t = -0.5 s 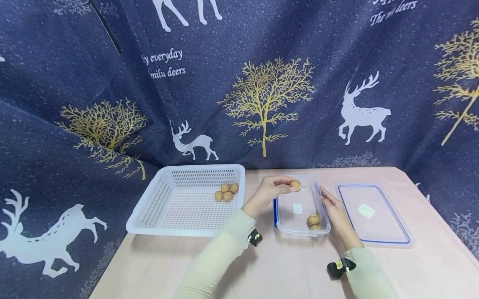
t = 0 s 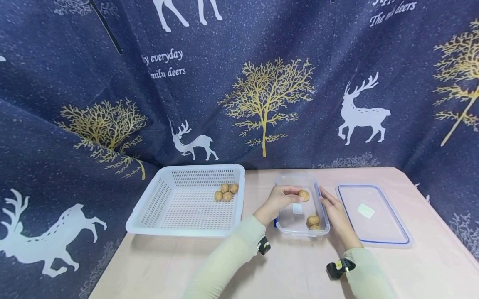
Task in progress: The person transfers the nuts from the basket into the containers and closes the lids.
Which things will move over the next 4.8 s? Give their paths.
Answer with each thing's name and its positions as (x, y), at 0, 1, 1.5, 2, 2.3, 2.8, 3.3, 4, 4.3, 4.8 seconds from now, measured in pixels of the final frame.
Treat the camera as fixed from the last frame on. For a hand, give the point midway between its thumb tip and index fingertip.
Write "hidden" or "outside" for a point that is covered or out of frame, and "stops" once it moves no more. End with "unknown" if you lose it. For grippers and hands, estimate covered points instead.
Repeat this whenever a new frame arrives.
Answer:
brown walnut: (304, 195) (311, 208) stops
left hand: (302, 195) (310, 209) (311, 210) (309, 208) (308, 204) (303, 187) (269, 165) (224, 163) (217, 171) (214, 185)

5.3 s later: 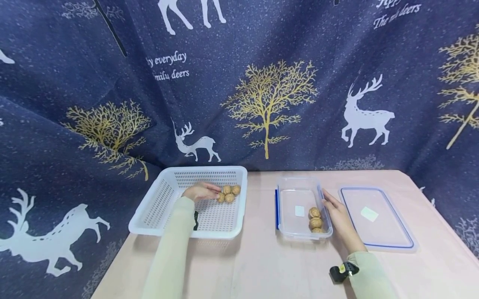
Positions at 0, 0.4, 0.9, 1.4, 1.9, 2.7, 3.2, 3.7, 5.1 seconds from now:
brown walnut: (221, 198) (220, 197) (221, 197) (221, 191) (220, 182) (234, 165) (252, 157) (273, 159) (304, 186)
left hand: (218, 194) (219, 195) (219, 195) (218, 190) (216, 181) (229, 164) (246, 156) (267, 157) (301, 185)

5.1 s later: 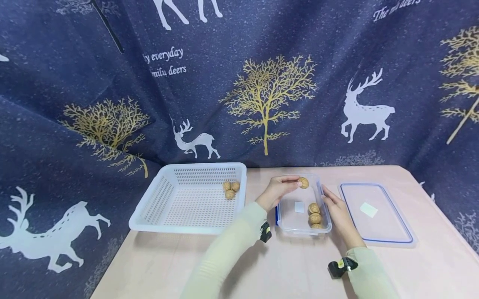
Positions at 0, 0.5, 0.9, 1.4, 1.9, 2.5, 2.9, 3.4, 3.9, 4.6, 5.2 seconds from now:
brown walnut: (303, 183) (311, 192) (313, 196) stops
left hand: (300, 181) (309, 190) (312, 193) (312, 196) (310, 198) (306, 195) (307, 184) (290, 162) (253, 151) (229, 163) (224, 174)

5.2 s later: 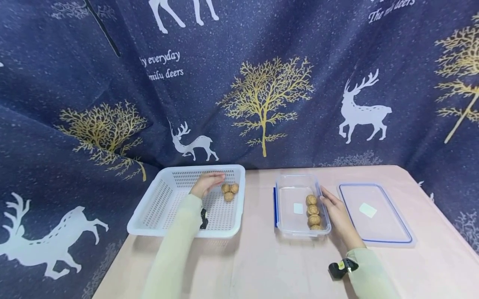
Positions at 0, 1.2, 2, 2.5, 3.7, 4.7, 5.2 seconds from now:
brown walnut: (225, 189) (225, 189) (223, 185) (222, 177) (264, 159) (305, 208) (309, 204)
left hand: (223, 176) (223, 189) (221, 185) (220, 176) (260, 159) (304, 208) (308, 203)

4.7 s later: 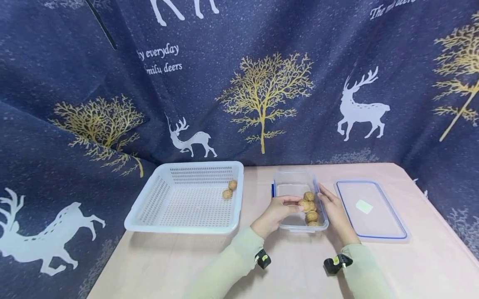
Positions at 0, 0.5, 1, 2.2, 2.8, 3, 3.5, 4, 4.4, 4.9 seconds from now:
brown walnut: (304, 205) (308, 201) (303, 196) (298, 197) (293, 198) stops
left hand: (303, 205) (307, 200) (303, 197) (298, 195) (297, 170) (288, 160) (248, 148) (226, 159) (223, 173) (223, 188)

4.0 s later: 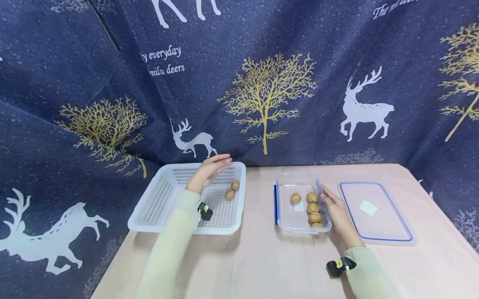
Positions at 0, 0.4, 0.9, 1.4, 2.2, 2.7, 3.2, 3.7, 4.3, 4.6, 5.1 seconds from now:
brown walnut: (230, 195) (230, 195) (230, 195) (231, 195) (229, 193) (225, 185) (227, 174) (237, 162) (268, 160) (281, 166) (297, 180)
left hand: (228, 159) (225, 174) (225, 189) (228, 194) (228, 194) (224, 186) (224, 174) (234, 163) (265, 160) (278, 166) (295, 181)

